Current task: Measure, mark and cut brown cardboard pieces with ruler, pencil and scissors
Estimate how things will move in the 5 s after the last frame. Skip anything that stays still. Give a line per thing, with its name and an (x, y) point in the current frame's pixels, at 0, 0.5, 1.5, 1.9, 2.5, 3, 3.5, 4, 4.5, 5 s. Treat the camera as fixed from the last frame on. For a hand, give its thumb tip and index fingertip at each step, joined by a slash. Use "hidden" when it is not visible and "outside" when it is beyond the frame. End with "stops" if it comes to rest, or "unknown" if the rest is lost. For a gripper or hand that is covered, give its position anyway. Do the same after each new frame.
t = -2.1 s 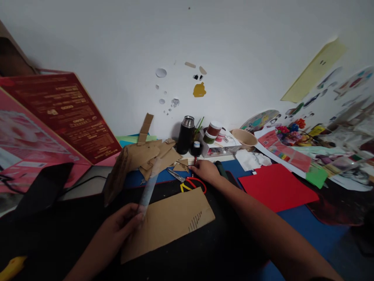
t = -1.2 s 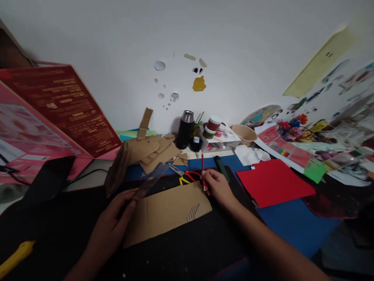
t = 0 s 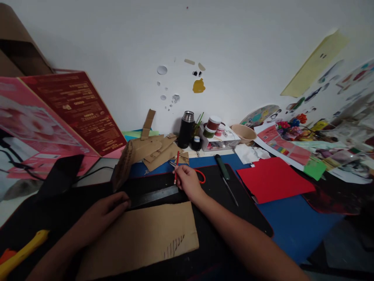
brown cardboard rectangle with black hatch marks: (143, 239) (143, 239) (143, 239) (143, 239) (143, 239) (143, 239) (143, 239) (143, 239) (143, 239) (170, 224)
clear plastic ruler: (152, 197) (156, 189) (174, 202) (176, 204) (167, 209) (168, 209) (162, 210) (170, 224) (171, 233) (172, 237)
red pencil: (176, 169) (187, 159) (200, 179) (198, 176) (176, 166) (171, 170) (178, 166) (162, 173) (164, 179) (167, 180)
left hand: (132, 202)/(129, 210) (139, 197)/(140, 203) (155, 209)/(157, 204) (174, 247)/(183, 221) (175, 244)/(177, 221) (177, 243)/(175, 215) (174, 237)/(172, 211) (172, 238)/(174, 221) (171, 239)/(171, 233) (173, 244)/(171, 237)
right hand: (175, 164)/(175, 175) (184, 163)/(186, 169) (197, 178)/(200, 187) (194, 175)/(196, 184) (174, 164)/(175, 175) (170, 171)/(173, 179) (177, 167)/(179, 176) (167, 182)/(171, 184) (172, 199)/(174, 191) (174, 211)/(182, 203)

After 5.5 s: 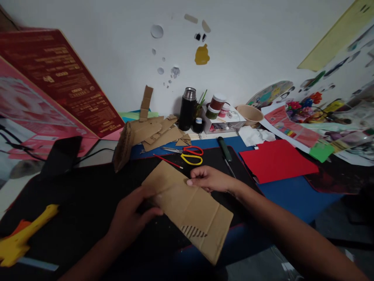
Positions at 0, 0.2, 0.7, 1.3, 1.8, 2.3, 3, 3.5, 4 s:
brown cardboard rectangle with black hatch marks: (186, 207) (182, 208) (174, 192) (161, 171) (167, 166) (171, 166) (178, 165) (179, 165) (173, 171)
clear plastic ruler: (164, 195) (166, 192) (132, 172) (129, 161) (127, 158) (142, 165) (152, 173) (152, 173) (141, 166)
left hand: (165, 208)/(158, 200) (163, 198)/(157, 195) (141, 183)/(134, 184) (150, 171)/(146, 175) (141, 166)/(144, 165) (156, 179)/(154, 176) (162, 185)/(165, 186) (163, 193)/(167, 185) (155, 177)/(157, 178)
right hand: (184, 184)/(196, 186) (182, 189)/(192, 189) (179, 177)/(187, 181) (173, 159)/(178, 167) (174, 153)/(171, 154) (179, 153)/(175, 154) (185, 148)/(180, 154) (187, 148)/(182, 154) (181, 152)/(176, 160)

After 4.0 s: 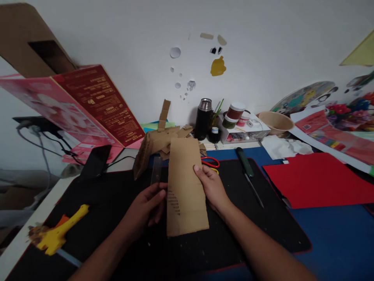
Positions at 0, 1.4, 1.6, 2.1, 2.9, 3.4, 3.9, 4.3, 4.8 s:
brown cardboard rectangle with black hatch marks: (186, 185) (165, 192) (159, 188) (159, 189) (167, 191) (182, 204) (180, 201) stops
clear plastic ruler: (156, 176) (136, 167) (146, 181) (172, 203) (193, 207) (196, 209) (185, 203) (181, 205) (192, 195)
left hand: (169, 189)/(171, 189) (152, 185)/(150, 187) (155, 187)/(151, 194) (168, 199)/(172, 195) (170, 217)/(186, 184) (175, 217)/(195, 190) (195, 259)/(190, 230) (176, 251)/(183, 234) (160, 203)/(156, 195)
right hand: (195, 166)/(191, 172) (169, 185)/(179, 186) (169, 176)/(174, 174) (188, 191)/(190, 197) (207, 203)/(208, 208) (211, 198)/(215, 207) (205, 190)/(207, 197) (204, 191)/(207, 199) (214, 184)/(216, 190)

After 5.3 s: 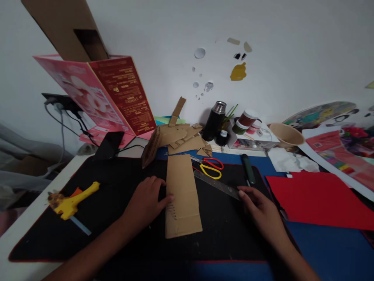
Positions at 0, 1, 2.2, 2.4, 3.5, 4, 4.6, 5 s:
brown cardboard rectangle with black hatch marks: (182, 193) (181, 192) (185, 160) (165, 156) (173, 161) (173, 161) (172, 159) (165, 155)
scissors with red and yellow handles: (204, 164) (204, 164) (204, 164) (204, 164) (204, 164) (203, 166) (205, 166) (203, 181)
right hand: (238, 190)/(236, 190) (196, 203)/(193, 195) (218, 171)/(210, 183) (194, 183)/(190, 196) (212, 167)/(208, 167) (213, 174)/(209, 170) (203, 173)/(205, 169) (214, 182)/(201, 174)

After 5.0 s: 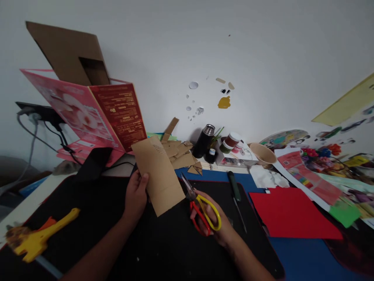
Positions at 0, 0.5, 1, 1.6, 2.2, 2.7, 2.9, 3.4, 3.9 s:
brown cardboard rectangle with black hatch marks: (158, 175) (160, 181) (159, 182) (161, 185) (163, 187) stops
scissors with red and yellow handles: (196, 203) (196, 213) (191, 214) (189, 217) stops
left hand: (151, 172)/(149, 169) (150, 175)/(148, 171) (149, 176)/(148, 172) (152, 176)/(150, 172) (153, 179)/(151, 175) (153, 179)/(151, 176) stops
right hand: (206, 203)/(193, 194) (211, 212)/(186, 212) (189, 219)/(183, 204) (184, 223)/(179, 205) (186, 220)/(179, 205) (185, 221)/(178, 206) stops

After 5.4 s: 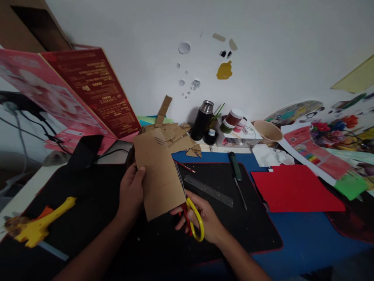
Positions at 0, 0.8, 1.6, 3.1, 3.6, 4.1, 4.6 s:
right hand: (186, 214)/(174, 192) (178, 207)/(173, 191) (178, 205)/(173, 189) (173, 202)/(168, 193) (174, 201)/(169, 194) (175, 204)/(171, 190) (177, 216)/(174, 191)

